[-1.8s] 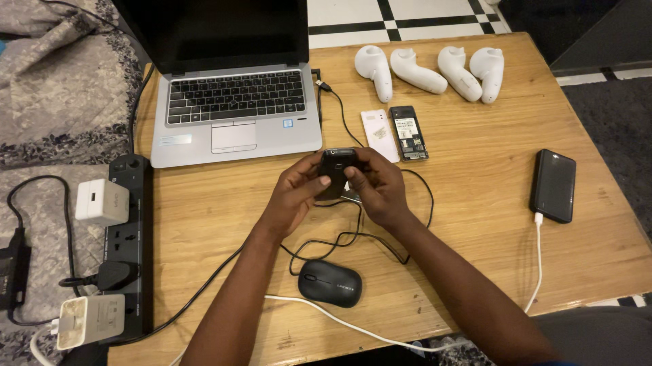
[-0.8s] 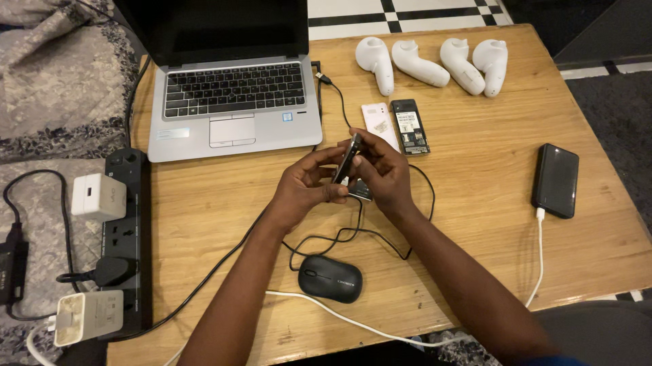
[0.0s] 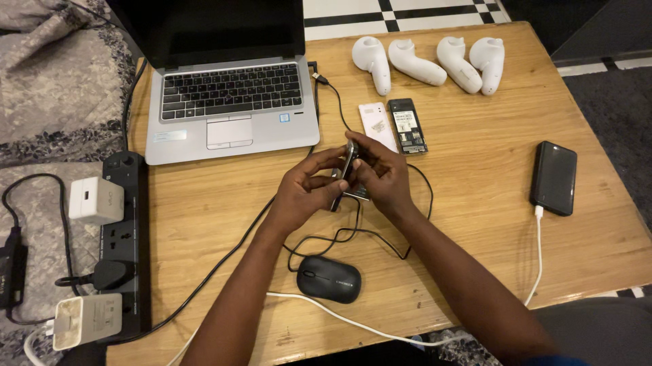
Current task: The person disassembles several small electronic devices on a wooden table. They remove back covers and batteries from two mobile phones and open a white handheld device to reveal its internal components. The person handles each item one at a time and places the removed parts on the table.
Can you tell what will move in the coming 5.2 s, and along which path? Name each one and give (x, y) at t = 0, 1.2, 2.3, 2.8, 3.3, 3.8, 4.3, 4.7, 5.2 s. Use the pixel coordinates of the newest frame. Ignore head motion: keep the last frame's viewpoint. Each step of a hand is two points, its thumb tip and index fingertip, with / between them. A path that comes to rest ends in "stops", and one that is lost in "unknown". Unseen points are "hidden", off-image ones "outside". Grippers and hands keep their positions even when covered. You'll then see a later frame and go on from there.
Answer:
black mobile phone: (344, 173) (344, 163) (351, 170) (348, 166) (342, 167) (339, 165) (337, 165) (338, 165) (332, 161)
left hand: (343, 185)/(341, 151) (348, 187)/(339, 142) (350, 197)/(342, 153) (350, 189)/(339, 147) (347, 188)/(337, 146) (343, 183)/(333, 144) stops
right hand: (355, 161)/(350, 135) (353, 170)/(348, 135) (375, 162)/(353, 145) (357, 176)/(354, 141) (346, 181)/(345, 142) (346, 181)/(342, 144) (351, 181)/(342, 148) (354, 180)/(344, 148) (342, 175)/(339, 145)

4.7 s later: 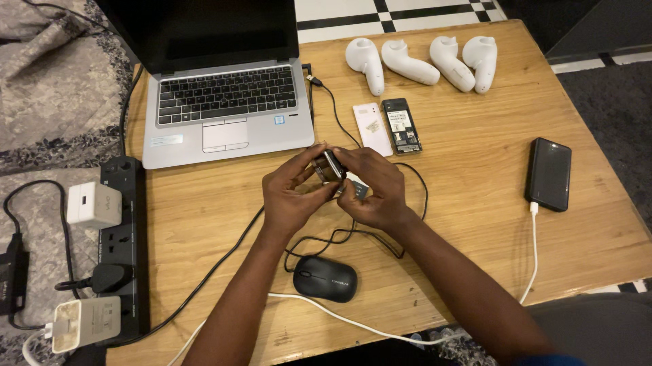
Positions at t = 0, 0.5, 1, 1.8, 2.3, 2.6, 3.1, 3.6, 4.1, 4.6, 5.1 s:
black mobile phone: (332, 166) (326, 162) (305, 157) (306, 155) (305, 155) (306, 154) (308, 153) (311, 153) (315, 154) stops
left hand: (338, 183)/(325, 146) (335, 179)/(323, 144) (306, 158)/(298, 139) (314, 161)/(301, 140) (314, 161)/(302, 143) (316, 162)/(299, 142) (320, 163)/(303, 143) (323, 166)/(306, 143) (327, 169)/(312, 147) (327, 170)/(312, 145) (330, 174)/(312, 146)
right hand: (349, 180)/(337, 149) (336, 176)/(333, 146) (327, 184)/(322, 167) (326, 176)/(323, 161) (325, 176)/(323, 164) (327, 175)/(324, 164) (326, 177)/(325, 156) (328, 178)/(321, 153) (334, 181)/(325, 153) stops

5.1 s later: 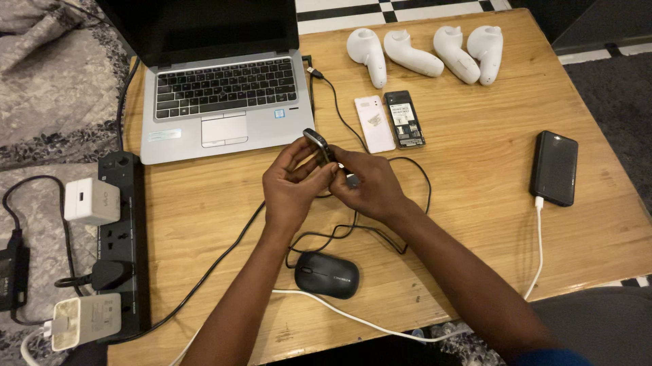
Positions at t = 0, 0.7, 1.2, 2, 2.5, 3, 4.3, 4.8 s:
black mobile phone: (319, 146) (319, 149) (295, 148) (291, 147) (291, 150) (296, 150) (303, 153) (327, 156)
left hand: (330, 168)/(312, 139) (328, 168)/(310, 136) (286, 145)/(285, 133) (274, 143)/(286, 139) (274, 145)/(292, 142) (282, 146)/(297, 143) (290, 146)/(302, 138) (334, 172)/(313, 130)
right hand: (335, 175)/(328, 146) (332, 174)/(326, 145) (331, 168)/(323, 151) (328, 169)/(323, 150) (335, 173)/(318, 150) (333, 182)/(320, 150) (339, 180)/(324, 155) (346, 163)/(339, 147)

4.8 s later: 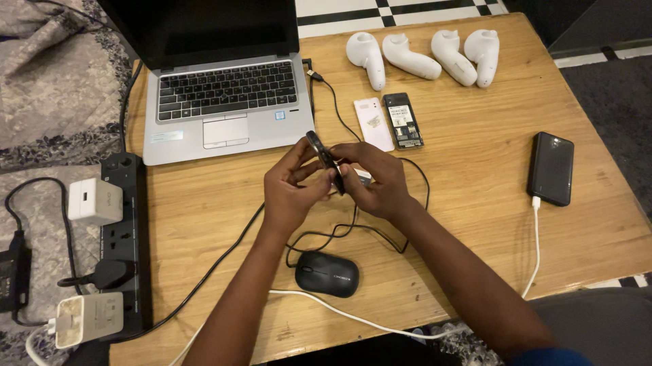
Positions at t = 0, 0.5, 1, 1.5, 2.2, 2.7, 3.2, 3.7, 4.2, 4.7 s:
black mobile phone: (325, 159) (328, 156) (333, 165) (324, 159) (305, 155) (302, 155) (297, 156) (301, 151) stops
black phone back cover: hidden hidden (345, 160) (332, 162) (312, 151) (321, 137) (319, 144) (331, 129) (350, 111) (341, 133)
left hand: (332, 173)/(311, 133) (339, 179)/(319, 133) (338, 188)/(324, 141) (335, 177)/(318, 138) (306, 162)/(301, 130) (290, 153)/(298, 139) (281, 151)/(289, 130) (287, 148)/(291, 125) (295, 172)/(293, 128) (301, 167)/(296, 134)
right hand: (343, 165)/(336, 149) (340, 165)/(336, 143) (355, 163)/(344, 134) (342, 163)/(336, 139) (326, 178)/(326, 143) (344, 149)/(334, 144) (343, 148)/(333, 150) (352, 144)/(345, 136) (369, 130)/(369, 122) (361, 141)/(361, 136)

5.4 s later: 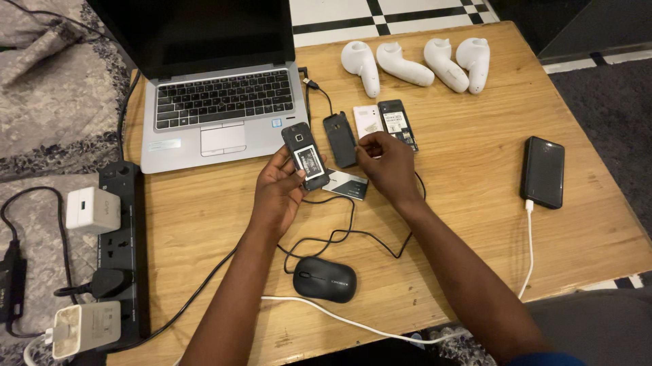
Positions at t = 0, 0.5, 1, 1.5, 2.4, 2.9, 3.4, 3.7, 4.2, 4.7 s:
right hand: (357, 149)/(361, 145) (360, 150)/(361, 143) (332, 178)/(331, 150) (330, 180)/(328, 163) (328, 183)/(327, 169) (327, 182)/(330, 171) (326, 182)/(326, 167) (325, 181)/(325, 159) (327, 180)/(328, 158) (321, 185)/(327, 156)

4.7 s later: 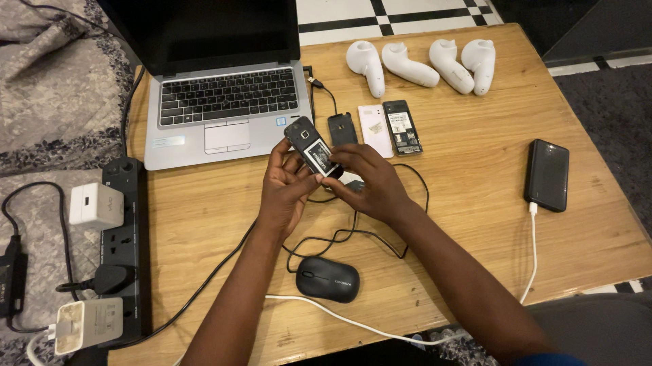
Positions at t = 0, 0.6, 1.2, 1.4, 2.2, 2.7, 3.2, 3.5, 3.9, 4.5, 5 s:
black mobile phone: (313, 149) (310, 151) (310, 150) (310, 151) (309, 148) (312, 153) (312, 150) (314, 151) (319, 153) (300, 143) (300, 144)
black battery with white-bordered label: (321, 158) (318, 159) (319, 158) (321, 159) (330, 159) (348, 161) (348, 157) (353, 142) (348, 139) (338, 150) (331, 173)
left hand: (318, 177)/(297, 135) (319, 178)/(293, 141) (319, 176)/(294, 142) (318, 177)/(294, 141) (318, 172)/(300, 141) (320, 171)/(300, 139) (317, 170)/(301, 136) (314, 171)/(304, 138) (314, 171)/(312, 144) (298, 159)/(292, 138) (291, 156)/(291, 138)
right hand: (324, 185)/(330, 156) (331, 182)/(334, 154) (328, 182)/(335, 151) (331, 180)/(336, 152) (344, 167)/(338, 152) (353, 159)/(351, 152) (358, 154)/(356, 150) (361, 152)/(362, 147) (365, 144)/(361, 145) (354, 153)/(350, 151) (343, 168)/(340, 165)

